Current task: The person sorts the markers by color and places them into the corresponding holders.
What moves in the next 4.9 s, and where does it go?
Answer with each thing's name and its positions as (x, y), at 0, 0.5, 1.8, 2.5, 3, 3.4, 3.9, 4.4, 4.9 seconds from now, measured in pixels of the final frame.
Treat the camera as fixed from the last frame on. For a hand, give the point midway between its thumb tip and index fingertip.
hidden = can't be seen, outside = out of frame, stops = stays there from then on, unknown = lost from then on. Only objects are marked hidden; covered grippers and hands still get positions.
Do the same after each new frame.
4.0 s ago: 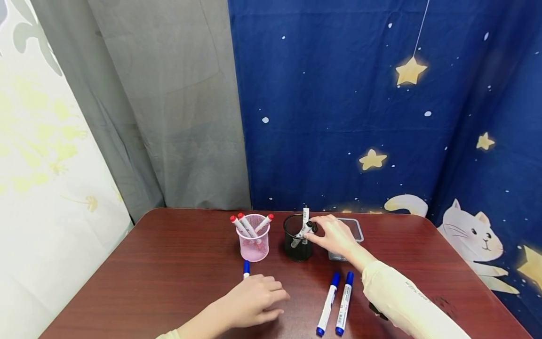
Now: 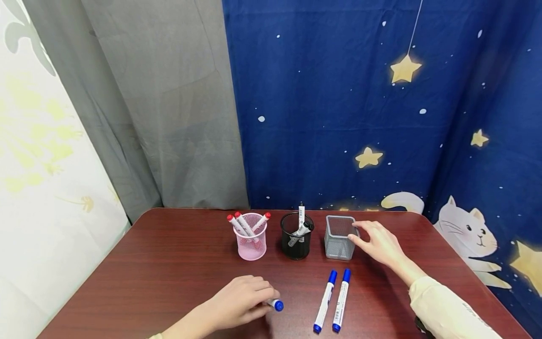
white marker with blue cap: (264, 299) (288, 300) (328, 254) (335, 233) (334, 220) (336, 210) (336, 208) (334, 232) (334, 232)
left hand: (270, 307) (287, 303) (328, 246) (334, 225) (333, 211) (335, 202) (335, 200) (335, 200) (345, 204)

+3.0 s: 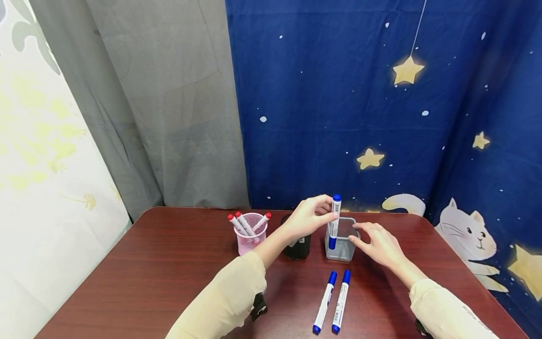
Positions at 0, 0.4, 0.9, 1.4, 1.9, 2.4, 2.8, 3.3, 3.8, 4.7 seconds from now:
white marker with blue cap: (335, 222) (337, 213) (336, 211) (334, 236) stops
left hand: (334, 212) (336, 204) (335, 202) (336, 201) (346, 206) (355, 261) (329, 297) (309, 310) (320, 310) (317, 313)

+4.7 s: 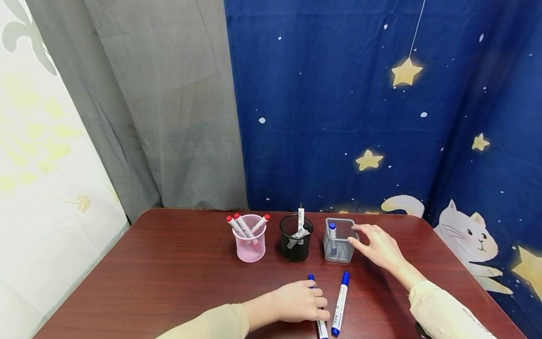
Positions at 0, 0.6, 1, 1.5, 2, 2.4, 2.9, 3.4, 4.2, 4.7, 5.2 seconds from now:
white marker with blue cap: (318, 309) (326, 316) (332, 315) (340, 301) (342, 281) (342, 267) (345, 242) (346, 231) (347, 216) (347, 211) (343, 209)
left hand: (316, 316) (322, 319) (328, 317) (337, 304) (340, 281) (339, 265) (344, 240) (345, 229) (346, 212) (345, 207) (341, 205)

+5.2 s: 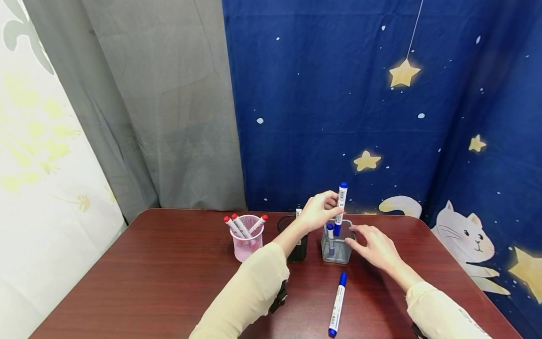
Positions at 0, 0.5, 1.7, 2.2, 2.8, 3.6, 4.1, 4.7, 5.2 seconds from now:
white marker with blue cap: (340, 209) (342, 214) (340, 215) (336, 234) stops
left hand: (339, 206) (340, 209) (337, 204) (335, 204) (346, 259) (333, 321) (330, 323) stops

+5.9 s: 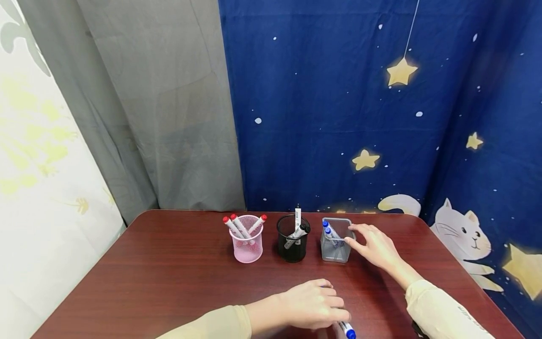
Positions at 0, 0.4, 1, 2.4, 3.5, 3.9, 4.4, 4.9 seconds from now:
white marker with blue cap: (340, 314) (345, 320) (352, 320) (355, 272) (344, 227) (342, 215) (341, 206) (338, 207)
left hand: (338, 320) (347, 328) (355, 326) (355, 266) (344, 219) (342, 205) (339, 198) (337, 198)

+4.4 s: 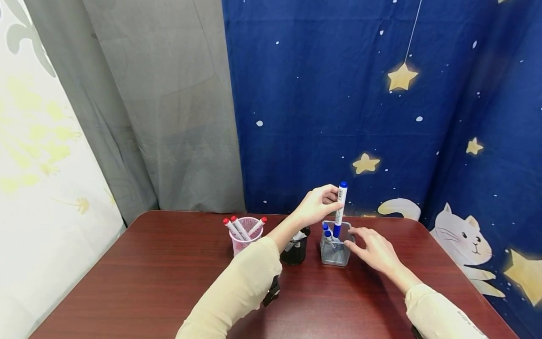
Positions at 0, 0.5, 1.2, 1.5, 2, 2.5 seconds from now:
white marker with blue cap: (340, 209) (338, 210) (338, 216) (337, 244) stops
left hand: (339, 200) (337, 201) (337, 206) (338, 204) (336, 211) (326, 242)

